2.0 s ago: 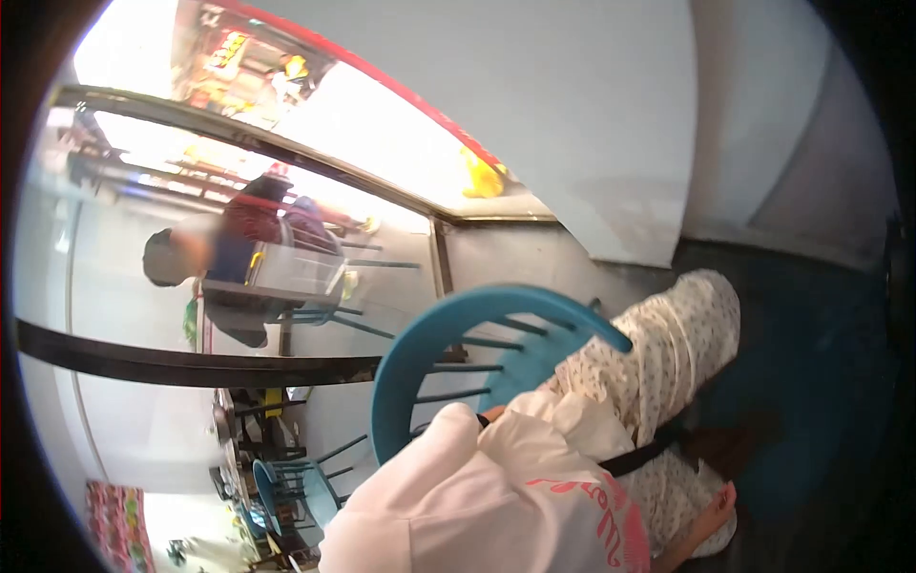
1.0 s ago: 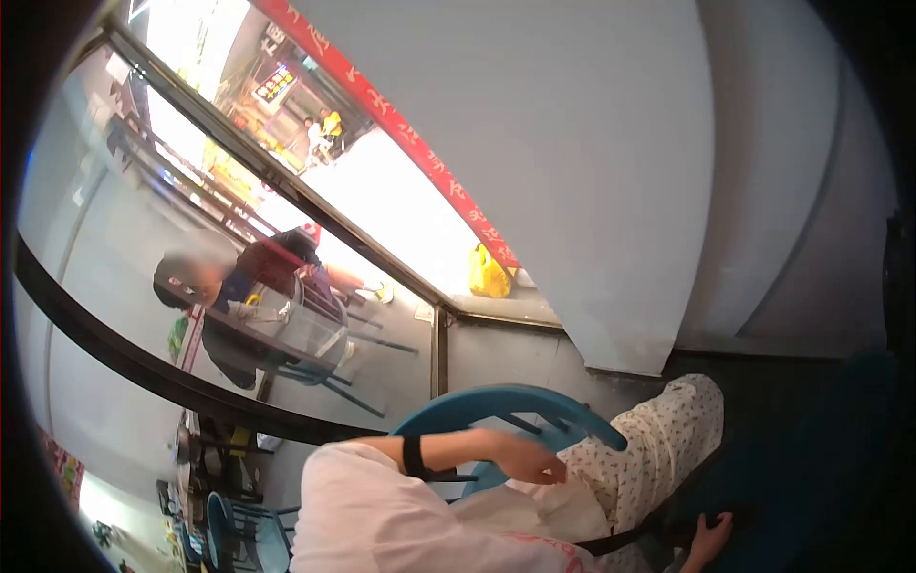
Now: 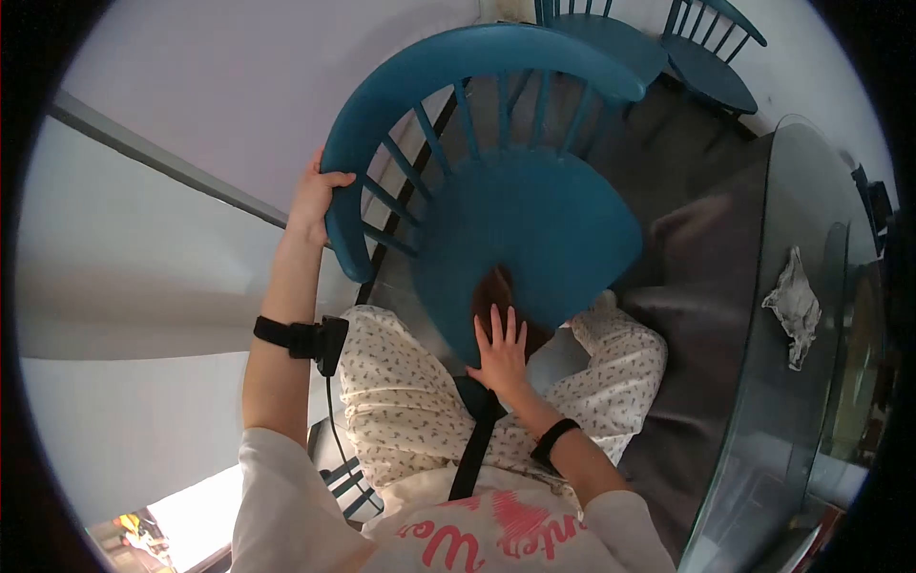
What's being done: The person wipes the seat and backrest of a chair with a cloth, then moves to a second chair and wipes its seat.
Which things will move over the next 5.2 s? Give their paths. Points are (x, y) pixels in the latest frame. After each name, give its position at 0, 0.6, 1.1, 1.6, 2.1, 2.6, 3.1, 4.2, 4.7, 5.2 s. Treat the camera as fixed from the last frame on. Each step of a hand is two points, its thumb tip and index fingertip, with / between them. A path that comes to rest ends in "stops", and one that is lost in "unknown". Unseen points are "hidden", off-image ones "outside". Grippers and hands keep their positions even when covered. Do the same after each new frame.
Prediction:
teal spindle-back chair: (494, 215) (508, 210) (489, 242) (483, 255) (489, 252) (481, 265) (478, 270) (480, 275) (473, 271) (473, 271)
brown cloth: (504, 312) (543, 291) (582, 296) (570, 311) (573, 288) (573, 295) (528, 313) (512, 338) (493, 336) (507, 334)
left hand: (352, 174)/(345, 141) (379, 184)/(362, 152) (406, 318)/(349, 284) (434, 316)/(430, 328) (430, 326)/(424, 351) (463, 390)/(449, 408) (447, 400)/(445, 416) (408, 324)/(420, 348) (415, 321)/(424, 346) (429, 328)/(422, 351)
right hand: (469, 370)/(478, 318) (529, 353)/(518, 299) (573, 350)/(566, 302) (576, 313)/(573, 290) (538, 332)/(547, 306) (568, 321)/(577, 311) (517, 322)/(508, 328) (472, 349)/(467, 345) (470, 376)/(459, 361) (466, 342)/(477, 346)

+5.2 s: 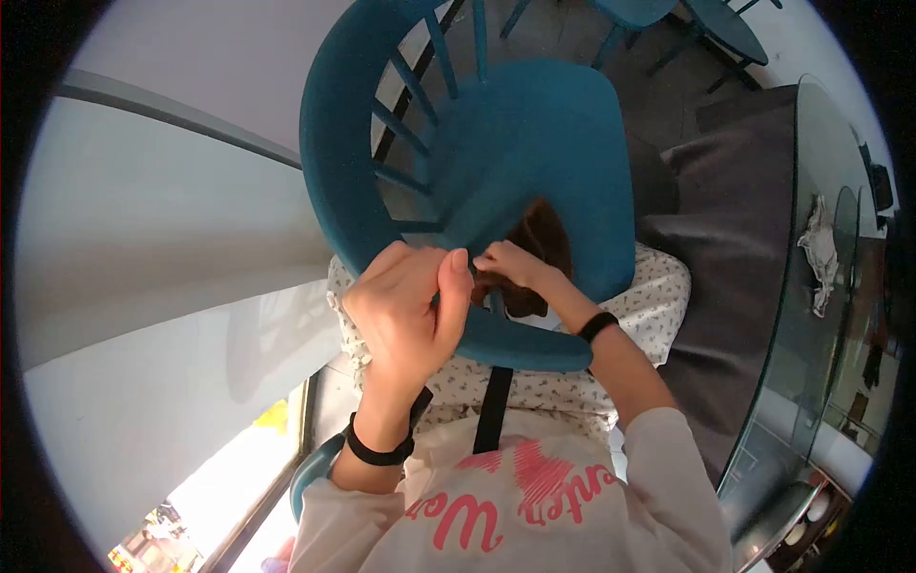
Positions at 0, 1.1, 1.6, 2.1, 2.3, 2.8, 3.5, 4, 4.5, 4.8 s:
brown cloth: (527, 255) (524, 254) (486, 251) (499, 235) (501, 235) (495, 245) (511, 261) stops
left hand: (458, 251)/(449, 283) (452, 255)/(456, 284) (429, 266)/(447, 295) (420, 273)/(440, 305) (423, 277)/(440, 306) (427, 260)/(445, 289) (436, 264)/(450, 293) (431, 263)/(448, 291) (436, 270)/(446, 297) (436, 270)/(447, 297)
right hand: (473, 266)/(485, 269) (504, 291)/(486, 276) (471, 269)/(438, 230) (457, 285)/(444, 263) (465, 278)/(454, 259) (481, 285)/(468, 275) (497, 311)/(482, 284) (492, 312)/(481, 281) (486, 310)/(478, 272) (508, 305)/(487, 277)

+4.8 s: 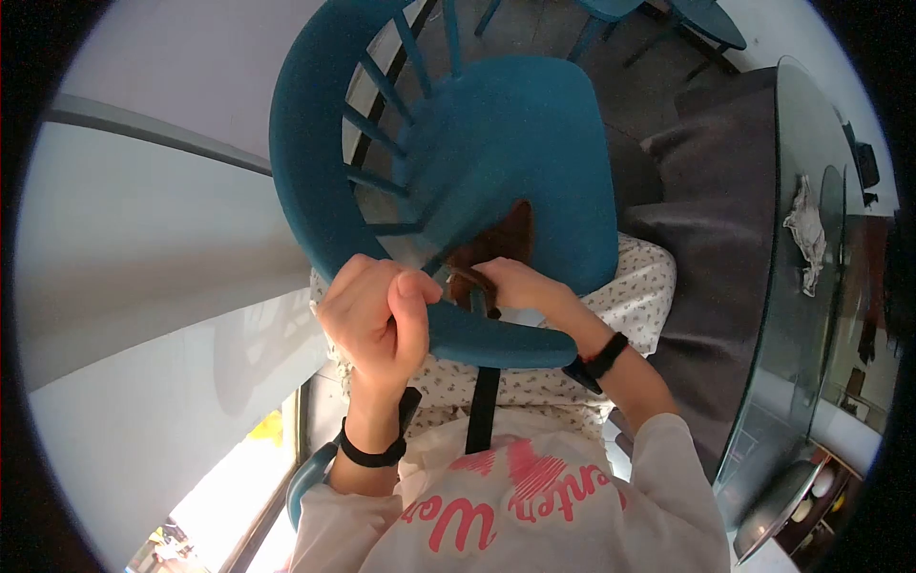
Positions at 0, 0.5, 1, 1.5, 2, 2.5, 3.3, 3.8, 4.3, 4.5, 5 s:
brown cloth: (491, 254) (467, 245) (472, 239) (466, 237) (421, 215) (443, 222) (438, 218) (448, 225) (470, 232) (471, 232) (426, 197)
left hand: (409, 268)/(424, 296) (371, 301)/(405, 323) (377, 297)/(406, 327) (388, 283)/(414, 314) (378, 304)/(408, 327) (392, 305)/(413, 337) (417, 274)/(421, 306) (419, 284)/(424, 313) (407, 278)/(424, 311) stops
right hand: (492, 304)/(470, 277) (455, 288)/(421, 242) (460, 276)/(452, 265) (441, 289)/(436, 274) (396, 242)/(380, 209) (385, 260)/(384, 236) (405, 247)/(406, 231) (413, 253)/(416, 240) (434, 254)/(444, 239) (439, 234)/(446, 226) (377, 209)/(383, 199)

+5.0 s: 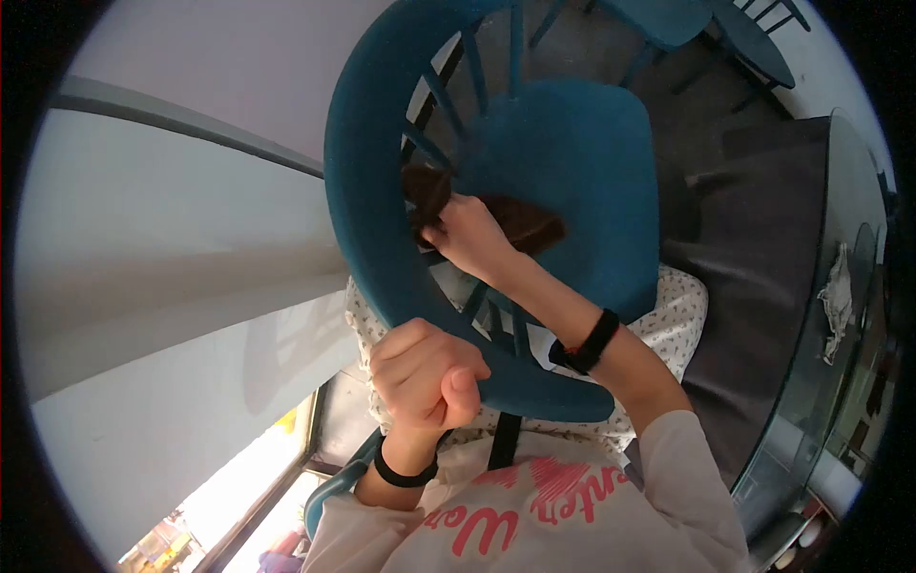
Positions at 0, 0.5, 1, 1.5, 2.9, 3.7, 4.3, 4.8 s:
brown cloth: (472, 215) (489, 226) (498, 234) (548, 210) (515, 238) (499, 261) (513, 263) (547, 297)
left hand: (472, 346)/(475, 368) (475, 357)/(477, 373) (470, 353)/(477, 368) (464, 366)/(472, 377) (472, 349)/(476, 369) (464, 368)/(476, 375) (456, 376)/(472, 379) (450, 386)/(471, 384)
right hand: (420, 224)/(427, 213) (446, 223)/(458, 210) (495, 233)/(508, 222) (557, 205)/(562, 186) (466, 264)/(451, 242) (496, 287)/(477, 279) (497, 294)/(487, 278) (541, 369)/(510, 331)

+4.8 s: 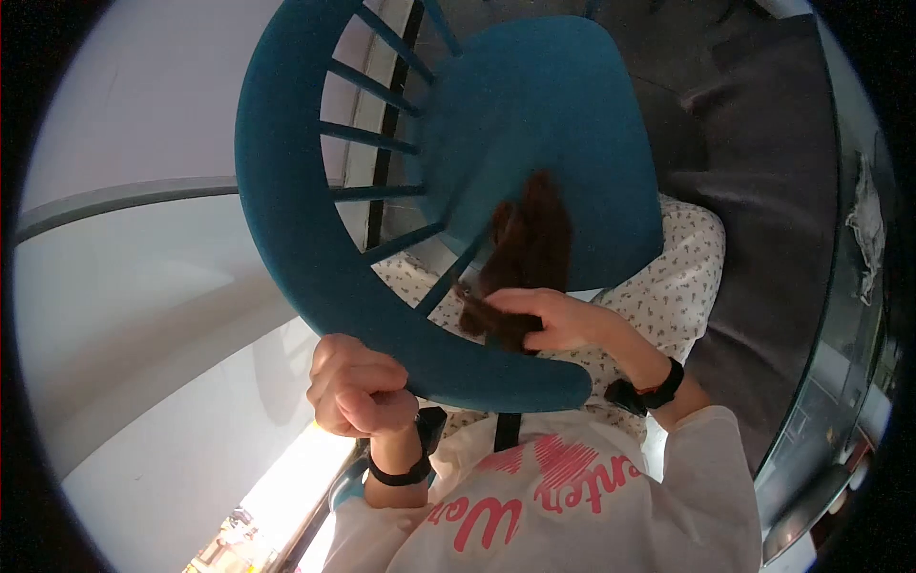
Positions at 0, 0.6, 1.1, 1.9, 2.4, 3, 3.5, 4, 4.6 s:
teal spindle-back chair: (487, 169) (487, 169) (487, 169) (487, 169) (487, 169) (487, 169) (457, 161) (446, 161) (470, 165)
brown cloth: (518, 265) (454, 167) (435, 184) (452, 192) (523, 200) (523, 199) (529, 186) (510, 175) (363, 124)
left hand: (340, 387)/(394, 378) (346, 385)/(389, 385) (367, 382)/(386, 388) (261, 341)/(327, 367) (51, 291)/(71, 317) (276, 35)/(245, 36) (251, 53)/(240, 44) (245, 61)/(231, 55) (255, 61)/(246, 56)
right hand: (525, 343)/(482, 308) (449, 187)/(428, 140) (399, 214)/(402, 193) (495, 217)/(487, 208) (601, 226)/(588, 209) (589, 236)/(575, 201) (609, 211)/(618, 178) (512, 204)/(510, 176) (359, 107)/(361, 93)

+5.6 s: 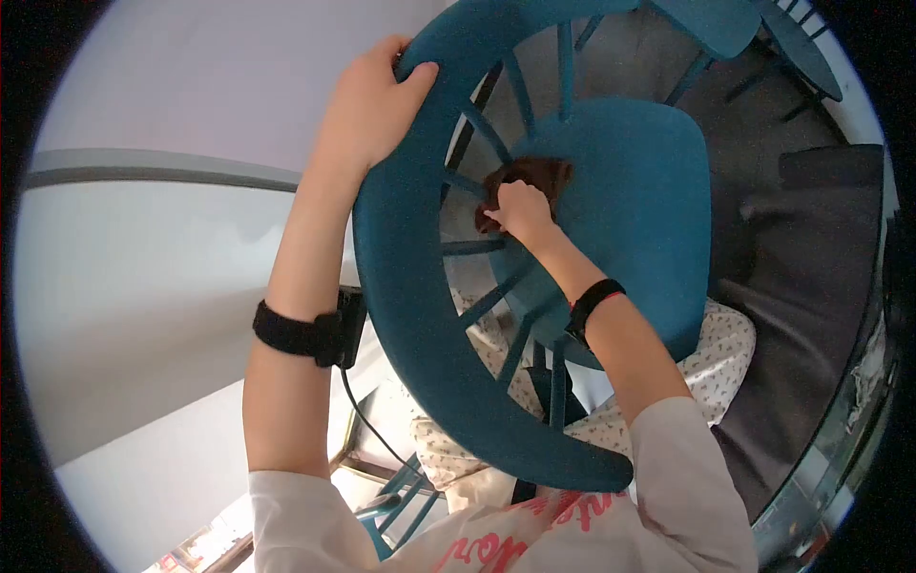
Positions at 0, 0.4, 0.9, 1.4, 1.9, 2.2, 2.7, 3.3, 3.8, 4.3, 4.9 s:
teal spindle-back chair: (558, 232) (561, 235) (558, 241) (560, 244) (565, 243) (567, 246) (559, 242) (564, 236) (564, 239) (584, 235) (585, 233)
brown cloth: (521, 189) (538, 210) (534, 197) (574, 222) (531, 191) (552, 206) (592, 231) (563, 180) (568, 187) (514, 153) (555, 154)
left hand: (430, 64)/(415, 50) (429, 60)/(412, 48) (446, 53)/(418, 38) (450, 45)/(421, 34) (457, 42)/(426, 34) (454, 40)/(428, 31) (453, 43)/(426, 33) (453, 46)/(426, 40) (446, 28)/(421, 24) (451, 40)/(428, 39) (447, 39)/(422, 34)
right hand: (486, 214)/(506, 205) (532, 268)/(539, 257) (532, 243)/(505, 223) (577, 293)/(569, 264) (526, 250)/(518, 229) (549, 273)/(561, 261) (559, 256)/(562, 264) (515, 199)/(522, 192) (567, 198)/(576, 180) (474, 121)/(489, 101) (505, 169)/(527, 142)

